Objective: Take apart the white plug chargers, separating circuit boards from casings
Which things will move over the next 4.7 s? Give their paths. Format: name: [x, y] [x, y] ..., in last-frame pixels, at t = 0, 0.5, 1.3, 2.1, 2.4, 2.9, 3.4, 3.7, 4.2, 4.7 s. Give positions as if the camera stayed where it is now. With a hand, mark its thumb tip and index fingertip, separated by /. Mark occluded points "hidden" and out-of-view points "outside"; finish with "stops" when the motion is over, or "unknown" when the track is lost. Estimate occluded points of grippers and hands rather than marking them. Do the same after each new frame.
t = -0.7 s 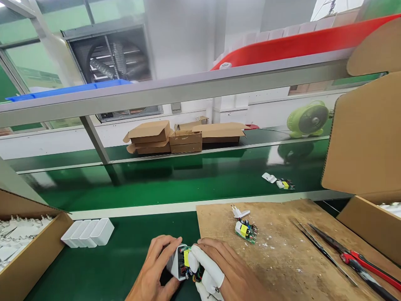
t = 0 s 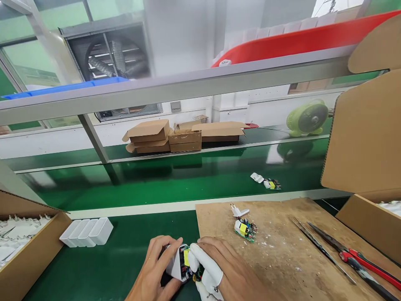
white charger casing: [177, 263] [177, 264] [179, 266] [186, 265] [186, 269] [184, 273] [186, 270] [187, 271] [182, 271] [185, 259]
circuit board with plug cap: [190, 261] [191, 262] [190, 263] [181, 264] [180, 267] [184, 260] [186, 259] [188, 258] [184, 258] [188, 247]
left hand: [173, 267]/[182, 241] [177, 271]/[183, 243] [181, 275]/[186, 242] [179, 280]/[185, 241] outside/[183, 250] [176, 265]/[186, 252] [182, 267]/[191, 261] [171, 263]/[184, 246] [169, 260]/[180, 246] [164, 252]/[164, 231]
right hand: [216, 282]/[193, 258] [220, 289]/[191, 259] [213, 284]/[187, 247] [200, 274]/[178, 262] [196, 276]/[180, 270] [201, 288]/[183, 273] [213, 291]/[190, 271] [207, 280]/[184, 269] [209, 286]/[185, 274] [211, 279]/[193, 269]

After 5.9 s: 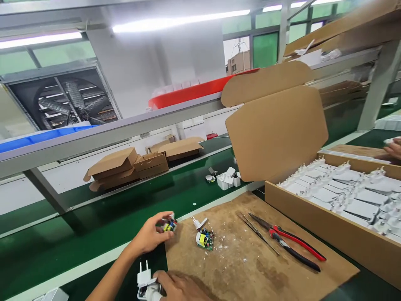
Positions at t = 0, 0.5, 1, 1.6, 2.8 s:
white charger casing: hidden [150, 295] [148, 289] stops
circuit board with plug cap: hidden [149, 281] [149, 278] [144, 284] [149, 255]
circuit board with plug cap: [169, 224] [183, 242] stops
left hand: [172, 232]/[171, 214] [141, 280]/[146, 276] [125, 290]/[140, 273] [119, 288]/[130, 266] outside/[131, 264]

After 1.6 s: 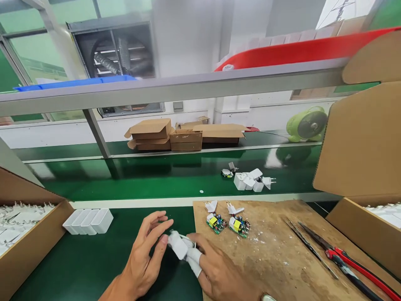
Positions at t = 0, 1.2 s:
circuit board with plug cap: [178, 244] [188, 223]
left hand: [162, 239]/[175, 226] [189, 273]/[174, 224]

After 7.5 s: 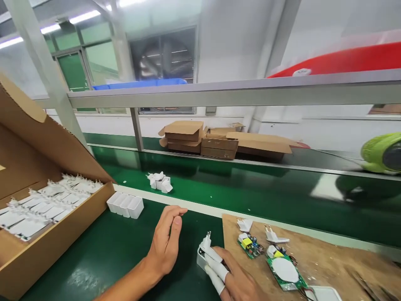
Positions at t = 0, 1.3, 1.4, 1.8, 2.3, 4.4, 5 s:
left hand: [176, 217]/[186, 212] [203, 270]/[205, 236] [204, 272]/[204, 236] [201, 267]/[202, 233] [201, 268]/[210, 247] unknown

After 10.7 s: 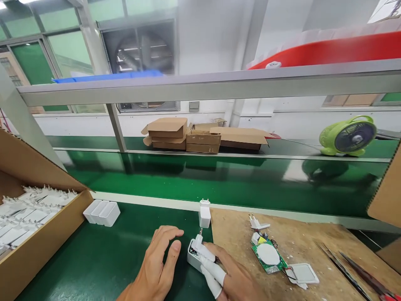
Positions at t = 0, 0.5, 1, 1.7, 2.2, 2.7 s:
circuit board with plug cap: [197, 249] [195, 253] [194, 253] [194, 253] [204, 239] [205, 239]
left hand: [174, 241]/[183, 235] [192, 267]/[193, 242] [190, 262]/[194, 249] [189, 262]/[192, 251] [201, 282]/[189, 234] [198, 277]/[192, 242]
right hand: [225, 281]/[200, 259] [217, 275]/[203, 249] [216, 278]/[197, 266] [206, 269]/[199, 247] [206, 263]/[196, 251] [209, 260]/[202, 254]

